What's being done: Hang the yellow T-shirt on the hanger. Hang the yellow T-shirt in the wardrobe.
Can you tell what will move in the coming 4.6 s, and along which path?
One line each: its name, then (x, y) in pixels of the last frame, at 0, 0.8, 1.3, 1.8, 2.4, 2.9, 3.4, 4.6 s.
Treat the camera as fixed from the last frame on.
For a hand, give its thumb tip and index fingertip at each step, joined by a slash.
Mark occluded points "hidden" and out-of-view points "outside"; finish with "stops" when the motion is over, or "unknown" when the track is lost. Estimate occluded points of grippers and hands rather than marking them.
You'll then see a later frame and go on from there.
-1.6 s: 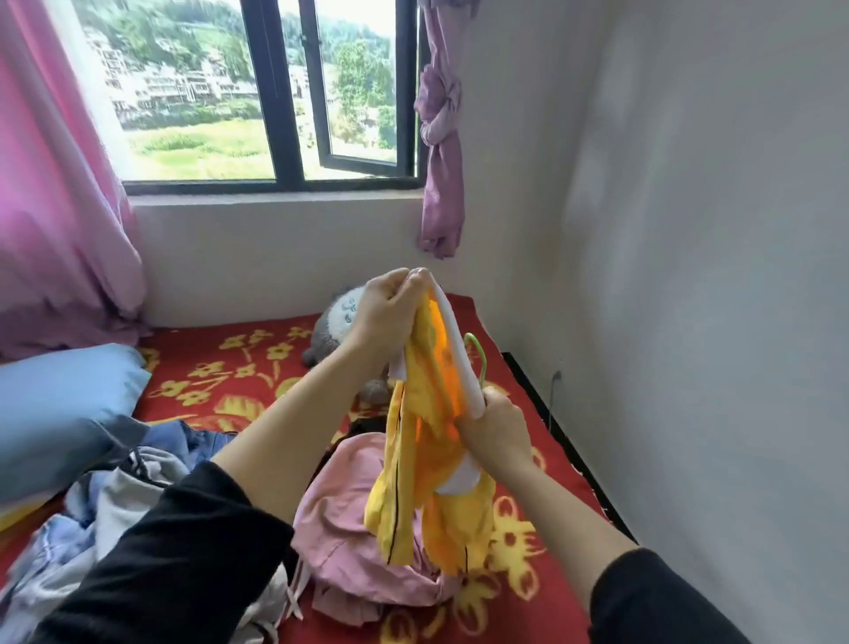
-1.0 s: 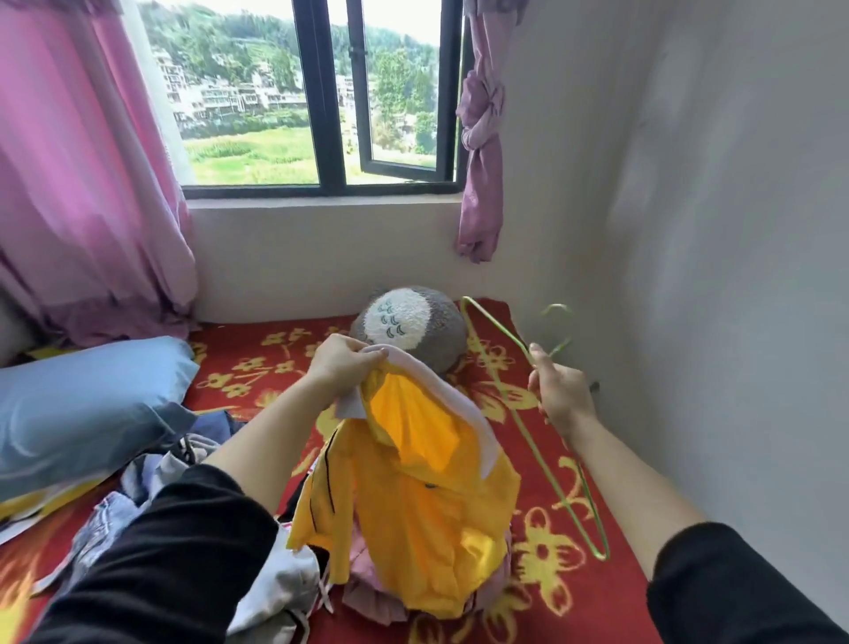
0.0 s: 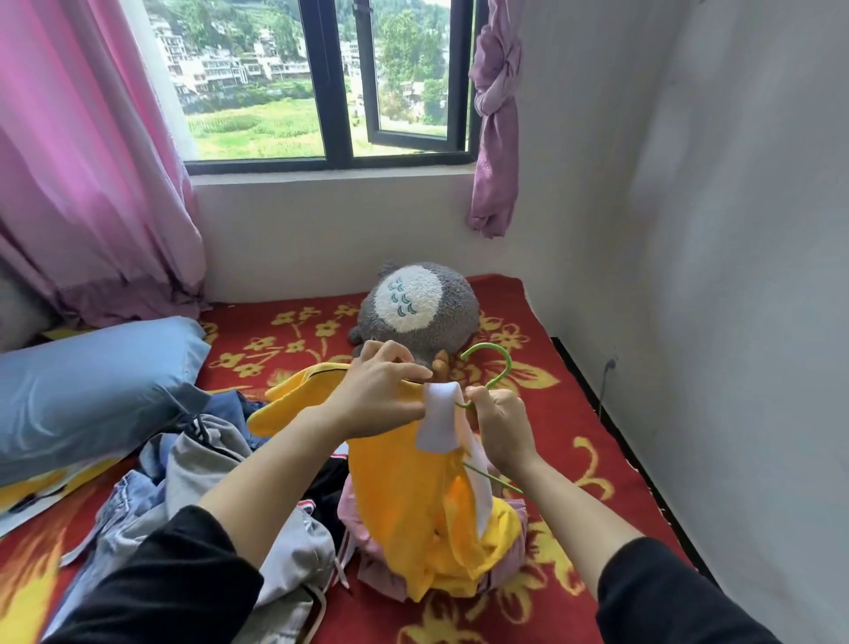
yellow T-shirt with white collar: (411, 491) (434, 494) (432, 496) (444, 475) (428, 478) (303, 590) outside hidden
green wire hanger: (458, 425) (439, 455) (411, 409) (414, 396) (382, 380) (220, 470) hidden hidden
left hand: (423, 404)/(429, 387) (372, 386)/(385, 402) (352, 393)/(344, 414) (357, 382)/(350, 400) (308, 369)/(314, 400) outside unknown
right hand: (469, 386)/(486, 427) (494, 450)/(489, 459) (544, 427)/(527, 427) (573, 405)/(563, 400) (489, 366)/(480, 336) (381, 343)/(415, 353) unknown

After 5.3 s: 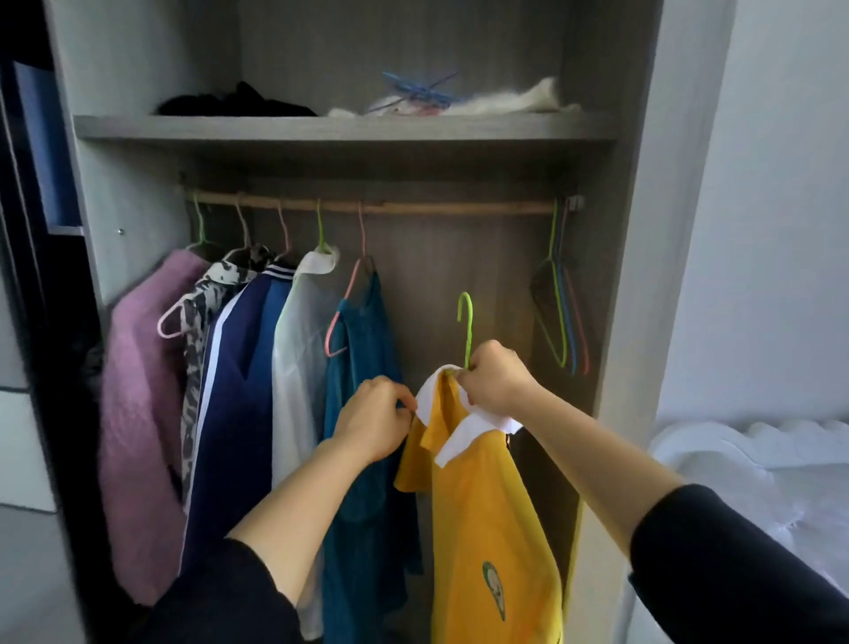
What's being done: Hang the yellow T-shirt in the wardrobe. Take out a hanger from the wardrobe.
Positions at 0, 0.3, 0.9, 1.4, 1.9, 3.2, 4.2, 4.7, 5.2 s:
yellow T-shirt with white collar: (484, 531) (439, 420) (406, 331) (400, 345) (393, 344) (393, 344) hidden hidden hidden
green wire hanger: (467, 385) (426, 306) (397, 244) (387, 256) hidden (387, 262) hidden hidden hidden
green wire hanger: (550, 299) (550, 299) (550, 299) (550, 299) (540, 294) (508, 352) hidden hidden hidden
left hand: (398, 404)/(417, 406) (375, 294)/(388, 287) (362, 226)/(366, 191) (362, 234)/(363, 193) (432, 224)/(438, 188) (452, 256)/(449, 214) outside unknown
right hand: (460, 370)/(465, 382) (425, 296)/(429, 300) (406, 236)/(407, 239) (388, 249)/(393, 261) (511, 255)/(521, 247) (493, 290)/(496, 309) unknown

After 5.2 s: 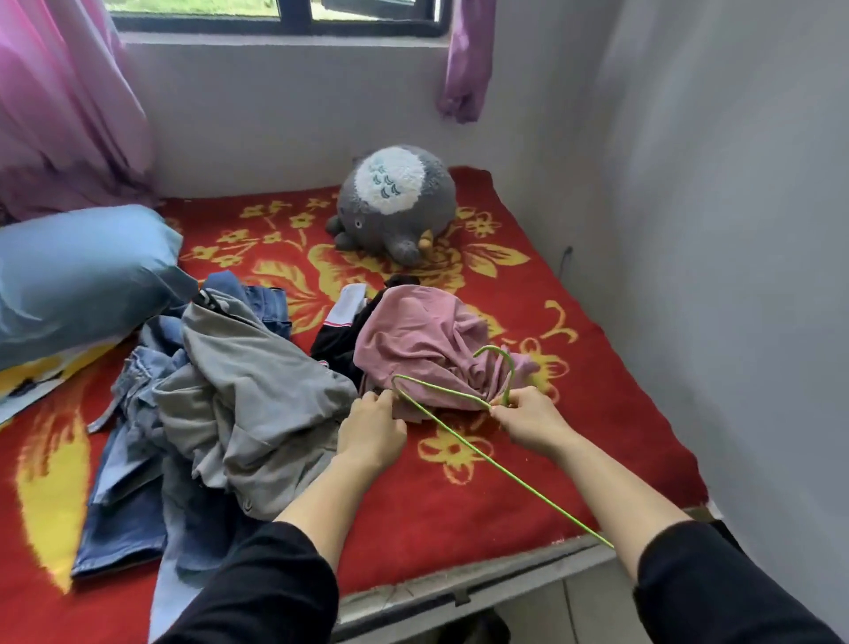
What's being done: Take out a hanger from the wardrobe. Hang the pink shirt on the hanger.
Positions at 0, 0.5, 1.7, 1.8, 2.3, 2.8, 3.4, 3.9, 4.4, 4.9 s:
green wire hanger: (484, 432) (503, 346) (546, 381) (549, 382) (518, 365) (524, 376) (524, 388) (547, 347) (561, 318) (600, 308)
pink button-up shirt: (427, 345) (427, 345) (461, 344) (455, 348) (447, 357) (452, 353) (451, 355) (476, 346) (499, 340) (502, 318)
left hand: (395, 418)/(392, 401) (419, 402)/(403, 401) (419, 373)/(402, 354) (436, 383)/(423, 359) (465, 410)/(478, 409) (460, 367)/(461, 366) (439, 385)/(446, 377) (467, 363)/(466, 346) (490, 370)/(492, 357) (415, 260)/(424, 270)
right hand: (495, 412)/(492, 425) (518, 341)/(511, 332) (532, 336)/(531, 341) (528, 339)/(531, 342) (475, 361)/(487, 360) (489, 356)/(493, 357) (493, 360)/(490, 359) (524, 316)/(510, 319) (544, 284)/(521, 295) (573, 265)/(553, 266)

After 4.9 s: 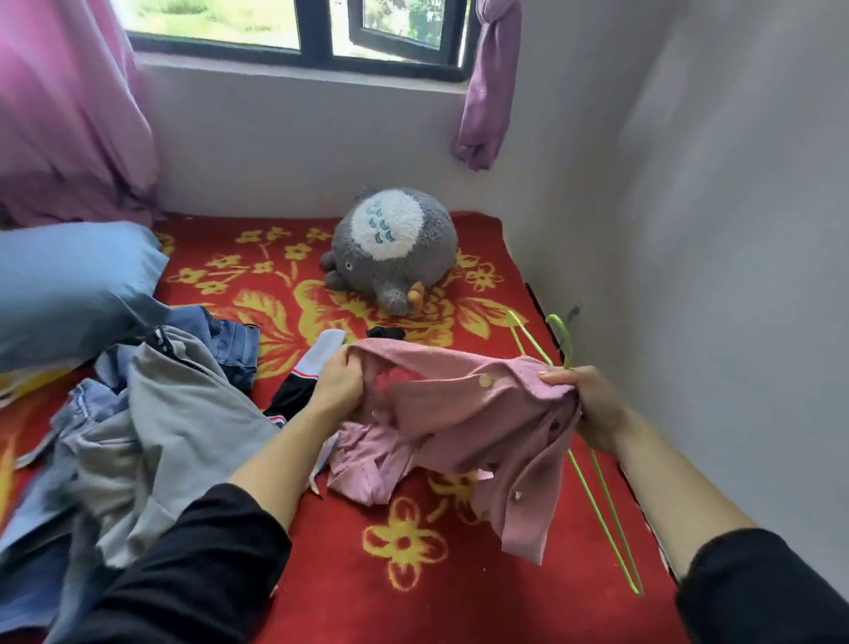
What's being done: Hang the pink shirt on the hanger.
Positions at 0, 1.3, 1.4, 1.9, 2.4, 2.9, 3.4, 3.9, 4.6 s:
green wire hanger: (573, 425) (502, 389) (497, 391) (462, 406) (440, 389) (445, 424) (405, 398) (389, 345) (400, 315)
pink button-up shirt: (458, 418) (391, 436) (394, 431) (397, 436) (406, 451) (417, 449) (411, 443) (415, 429) (410, 414)
left hand: (357, 347)/(370, 355) (320, 267)/(330, 291) (313, 263)/(324, 285) (343, 269)/(359, 288) (374, 358)/(393, 328) (379, 355)/(384, 365) (344, 348)/(330, 354) (332, 317)/(324, 334) (352, 303)/(348, 324)
right hand: (538, 381)/(518, 374) (515, 317)/(485, 344) (508, 326)/(475, 350) (451, 371)/(444, 393) (432, 373)/(445, 375) (417, 395)/(423, 392) (486, 373)/(487, 372) (539, 361)/(546, 362) (479, 308)/(453, 312)

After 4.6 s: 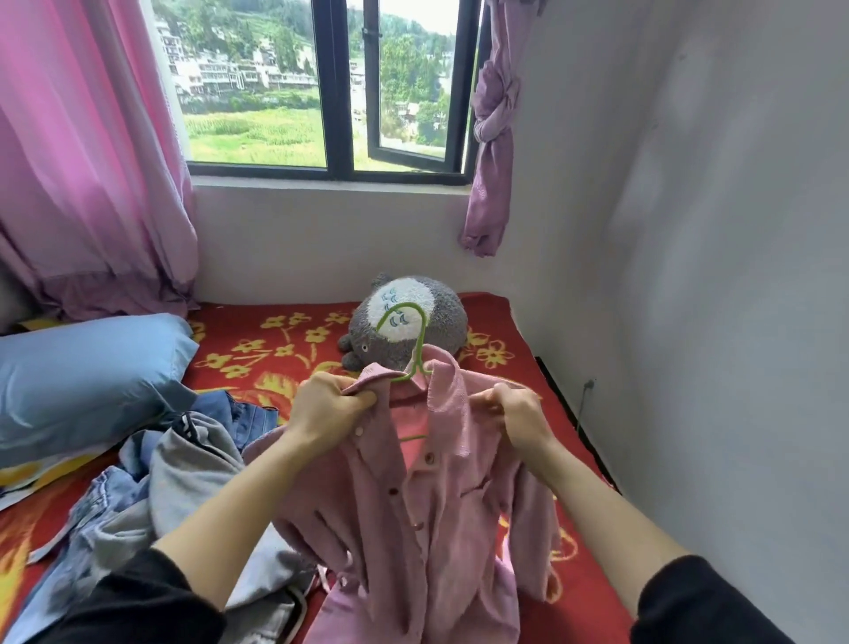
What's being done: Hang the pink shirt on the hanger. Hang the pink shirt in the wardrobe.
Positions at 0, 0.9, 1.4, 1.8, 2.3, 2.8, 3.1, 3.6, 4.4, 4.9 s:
green wire hanger: (414, 405) (291, 318) hidden hidden hidden hidden hidden hidden hidden hidden
pink button-up shirt: (424, 505) (343, 447) hidden hidden hidden hidden hidden hidden hidden hidden
left hand: (370, 396)/(366, 415) (55, 248)/(104, 255) unknown
right hand: (486, 396)/(462, 400) (416, 228)/(448, 273) outside unknown

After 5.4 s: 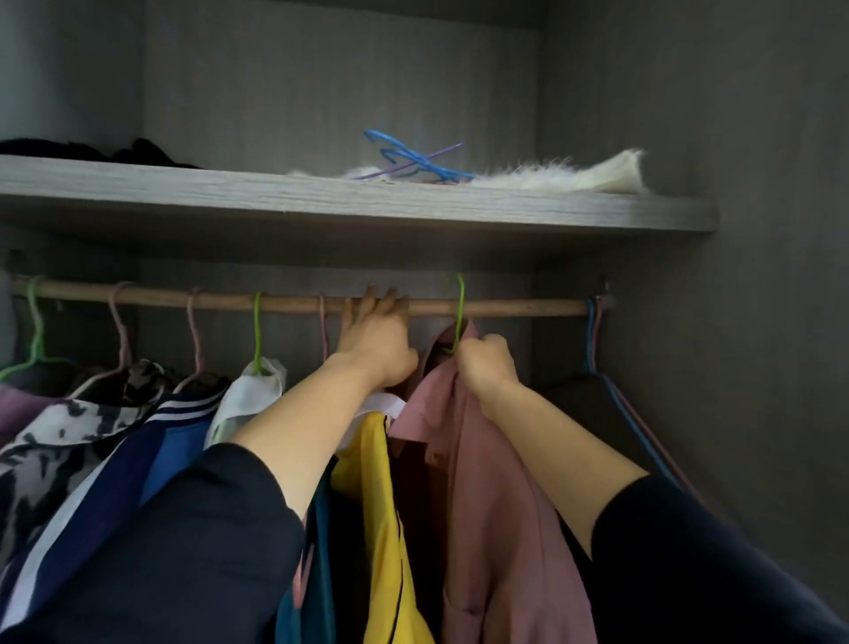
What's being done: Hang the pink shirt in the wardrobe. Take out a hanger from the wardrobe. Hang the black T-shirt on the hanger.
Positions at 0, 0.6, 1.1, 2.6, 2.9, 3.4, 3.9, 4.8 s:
green wire hanger: (458, 361) (426, 327) (426, 327) (426, 327) hidden hidden hidden hidden
pink button-up shirt: (497, 511) (469, 504) (469, 504) (469, 504) (469, 504) hidden hidden hidden
blue wire hanger: (610, 412) (610, 412) (601, 434) outside hidden hidden hidden hidden
left hand: (409, 346)/(404, 289) (420, 328)/(419, 282) (431, 331)/(435, 285) (654, 608)/(659, 568) unknown
right hand: (470, 328)/(467, 345) (482, 363)/(481, 374) (584, 362)/(572, 353) outside unknown

